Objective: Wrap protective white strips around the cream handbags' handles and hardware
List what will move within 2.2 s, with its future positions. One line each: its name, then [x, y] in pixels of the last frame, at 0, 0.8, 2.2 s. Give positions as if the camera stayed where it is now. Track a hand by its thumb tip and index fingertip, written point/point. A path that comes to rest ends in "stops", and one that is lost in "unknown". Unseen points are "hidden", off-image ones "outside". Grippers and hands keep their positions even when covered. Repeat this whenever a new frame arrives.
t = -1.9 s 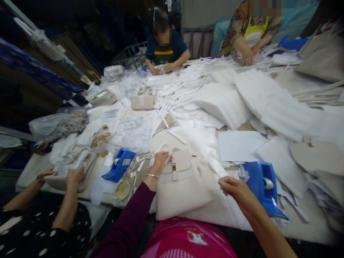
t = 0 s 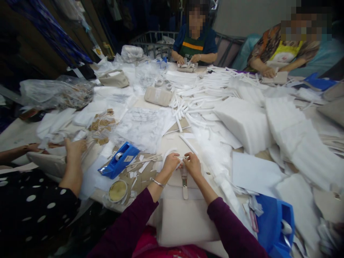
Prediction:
right hand: [187, 161]/[185, 156] [185, 162]/[184, 164] [202, 164]/[200, 156]

